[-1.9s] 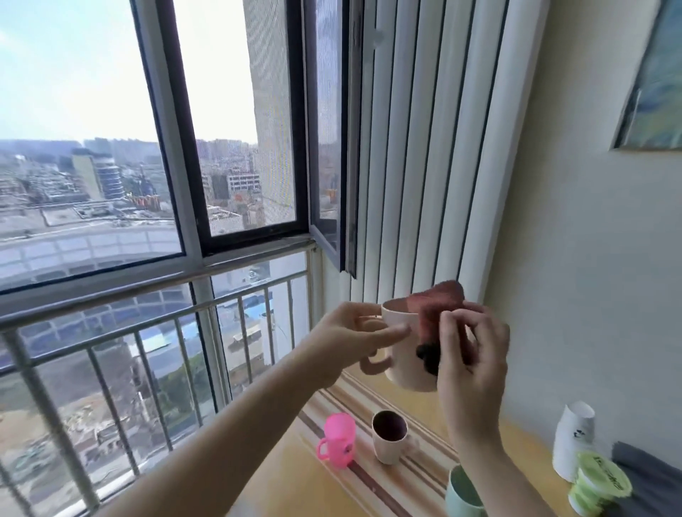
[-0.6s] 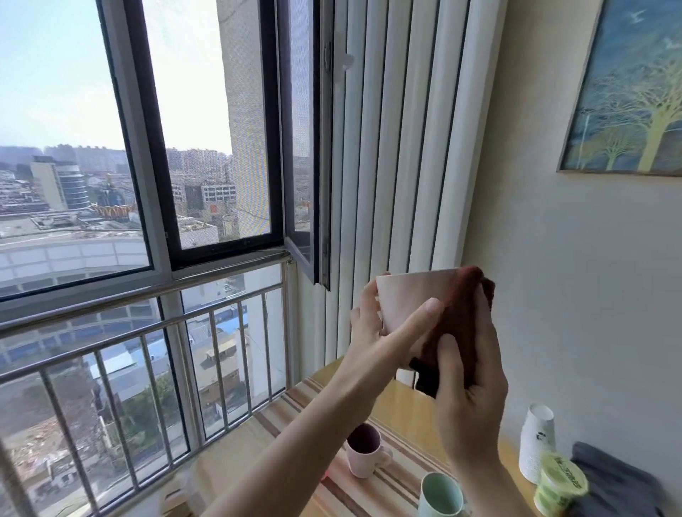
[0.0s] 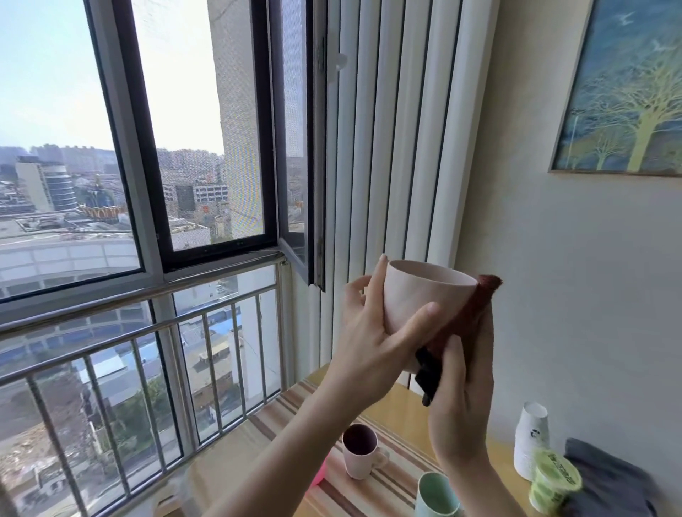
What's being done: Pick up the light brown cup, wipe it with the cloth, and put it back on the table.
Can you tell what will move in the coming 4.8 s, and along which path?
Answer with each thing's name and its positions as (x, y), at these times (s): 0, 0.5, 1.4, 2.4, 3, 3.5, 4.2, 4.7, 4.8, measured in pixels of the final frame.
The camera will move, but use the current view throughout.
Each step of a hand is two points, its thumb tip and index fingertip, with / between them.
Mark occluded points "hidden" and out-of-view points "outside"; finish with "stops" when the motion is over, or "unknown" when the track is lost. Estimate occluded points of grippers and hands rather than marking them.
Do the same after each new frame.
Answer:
light brown mug: (424, 309) (413, 316) (372, 306) (403, 322) (407, 320) (388, 327) (405, 352) (403, 366) (391, 359)
reddish-brown and black cloth: (460, 325) (453, 329) (412, 361) (435, 378) (413, 393) (441, 380) (447, 398) (428, 435) (400, 431)
left hand: (435, 309)/(394, 252) (427, 314)/(412, 288) (397, 301)/(374, 286) (414, 306)/(405, 296) (429, 324)/(395, 292) (419, 338)/(372, 296) (422, 338)/(394, 333) (410, 363)/(384, 348) (401, 363)/(376, 347)
right hand: (449, 333)/(470, 286) (432, 338)/(451, 280) (407, 378)/(413, 322) (443, 347)/(418, 346) (419, 374)/(404, 346) (446, 397)/(436, 342) (426, 406)/(441, 371) (431, 404)/(424, 394) (406, 399)/(396, 386)

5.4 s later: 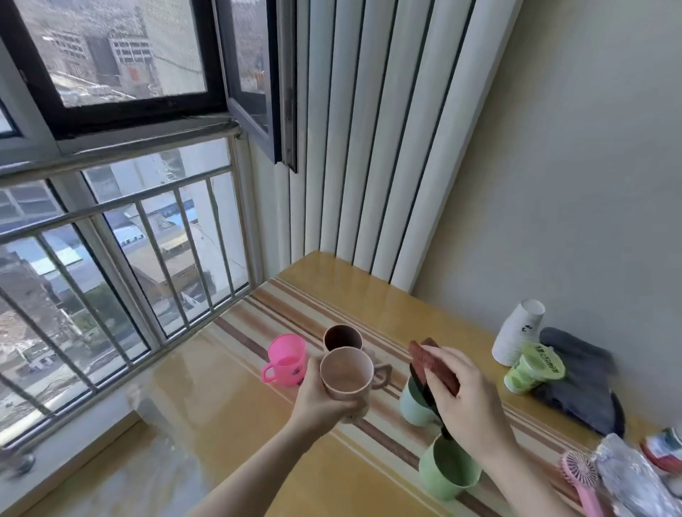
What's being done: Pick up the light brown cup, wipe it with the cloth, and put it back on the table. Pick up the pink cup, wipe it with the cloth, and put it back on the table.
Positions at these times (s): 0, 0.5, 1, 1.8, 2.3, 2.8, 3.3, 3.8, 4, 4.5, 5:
light brown mug: (347, 379) (393, 427) (399, 433) (399, 433) hidden hidden hidden hidden hidden hidden hidden
pale pink mug with dark interior: (342, 339) (342, 339) (342, 339) (359, 309) (396, 149) (456, 135) (447, 98) (478, 125) (486, 137) (454, 127) (433, 110)
reddish-brown and black cloth: (432, 371) (461, 392) (466, 369) (453, 325) (453, 179) (532, 117) (545, 54) (573, 112) (565, 132) (554, 114) (497, 133)
left hand: (363, 406)/(340, 363) (399, 461)/(382, 415) (366, 411)/(347, 357) (380, 323)/(333, 271) (413, 106)/(355, 95) (427, 13)/(405, 55) outside (430, 11)/(441, 53) (438, 60)/(403, 30) (521, 111)/(434, 82) (502, 108)/(420, 105)
right hand: (426, 370)/(416, 351) (438, 389)/(448, 382) (448, 360)/(451, 355) (454, 305)/(449, 310) (474, 152)/(452, 111) (525, 137)/(544, 75) (509, 70)/outside (600, 90)/outside (552, 142)/(601, 48) (563, 104)/(560, 26) (453, 140)/(525, 21)

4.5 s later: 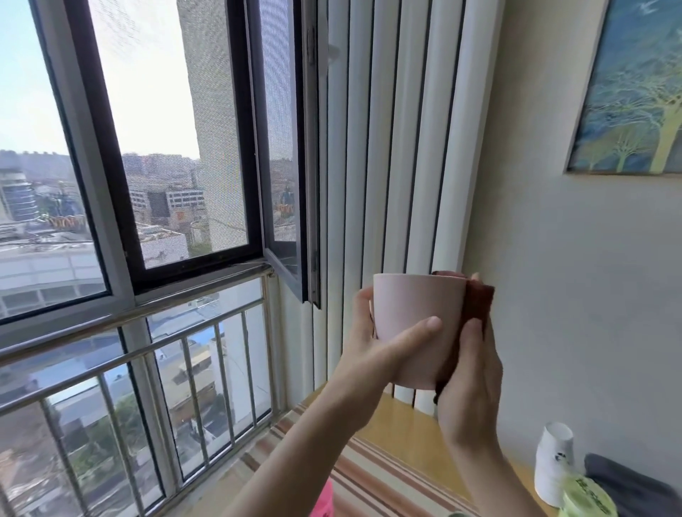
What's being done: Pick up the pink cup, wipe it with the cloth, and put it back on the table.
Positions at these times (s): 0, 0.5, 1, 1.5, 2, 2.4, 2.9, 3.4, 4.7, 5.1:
pale pink mug with dark interior: (417, 328) (406, 313) (426, 310) (424, 317) (407, 310) (409, 319) (418, 326) (405, 305) (392, 378) (341, 438)
reddish-brown and black cloth: (470, 320) (439, 335) (458, 339) (458, 338) (436, 364) (474, 313) (472, 331) (432, 408) (433, 396) (422, 445)
left hand: (444, 331)/(406, 293) (438, 323)/(401, 299) (416, 293)/(401, 261) (429, 306)/(410, 293) (415, 297)/(405, 298) (413, 301)/(424, 301) (416, 298)/(420, 300) (416, 297)/(395, 272) (415, 389)/(376, 341) (363, 450)/(335, 405)
right hand: (471, 317)/(463, 275) (416, 339)/(441, 282) (453, 344)/(475, 291) (451, 346)/(475, 297) (447, 383)/(430, 340) (482, 311)/(450, 280) (472, 327)/(450, 290) (445, 371)/(429, 399) (435, 375)/(426, 339) (417, 440)/(409, 407)

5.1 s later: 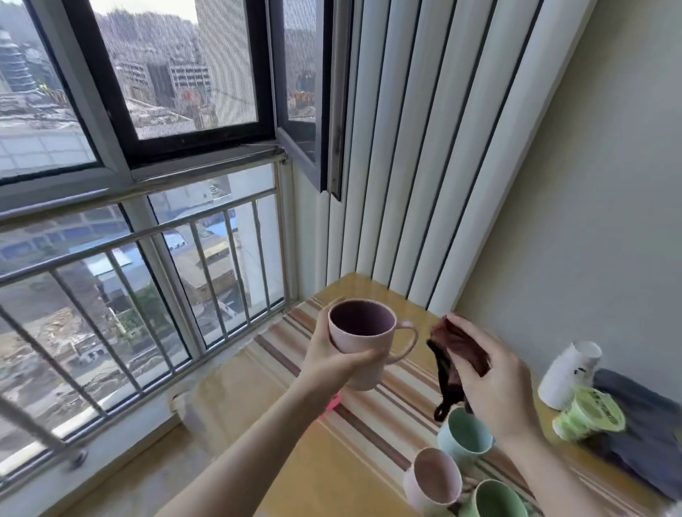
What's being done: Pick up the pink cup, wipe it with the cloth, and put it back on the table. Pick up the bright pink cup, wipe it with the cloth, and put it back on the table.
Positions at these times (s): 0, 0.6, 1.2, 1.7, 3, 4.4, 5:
pale pink mug with dark interior: (362, 341) (397, 388) (399, 402) stops
bright pink plastic cup: (334, 401) (334, 401) (334, 401) (325, 374) (500, 247) (474, 223) (454, 244)
reddish-brown and black cloth: (455, 357) (444, 406) (426, 389) (392, 391) (633, 233) (544, 259) (519, 253)
left hand: (387, 356)/(357, 306) (411, 412)/(388, 372) (353, 394)/(340, 349) (340, 392)/(316, 358) (491, 176)/(479, 199) (526, 171)/(473, 155) (505, 186)/(443, 190)
right hand: (450, 351)/(446, 317) (434, 392)/(429, 372) (418, 367)/(418, 367) (381, 378)/(376, 368) outside/(545, 178) (519, 255)/(587, 130) (524, 279)/(524, 200)

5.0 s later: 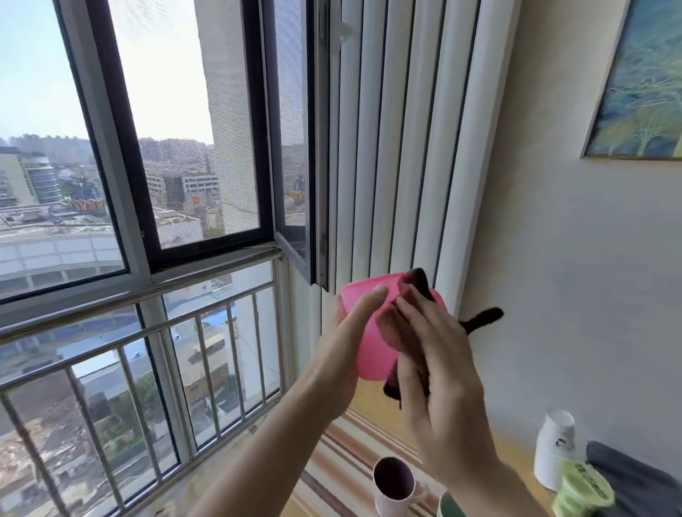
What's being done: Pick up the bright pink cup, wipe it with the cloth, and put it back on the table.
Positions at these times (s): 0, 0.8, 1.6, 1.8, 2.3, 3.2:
bright pink plastic cup: (378, 325) (383, 325) (391, 308) (394, 315) (374, 334) (310, 461)
reddish-brown and black cloth: (405, 328) (450, 363) (409, 390) (391, 403) (414, 401) (382, 451)
left hand: (393, 292)/(380, 290) (391, 301)/(383, 301) (402, 301)/(390, 279) (406, 316)/(387, 280) (394, 339)/(370, 301) (330, 478)/(304, 436)
right hand: (408, 343)/(405, 299) (445, 365)/(435, 332) (421, 359)/(400, 366) (407, 363)/(384, 364) (428, 376)/(416, 399) (387, 427)/(376, 420)

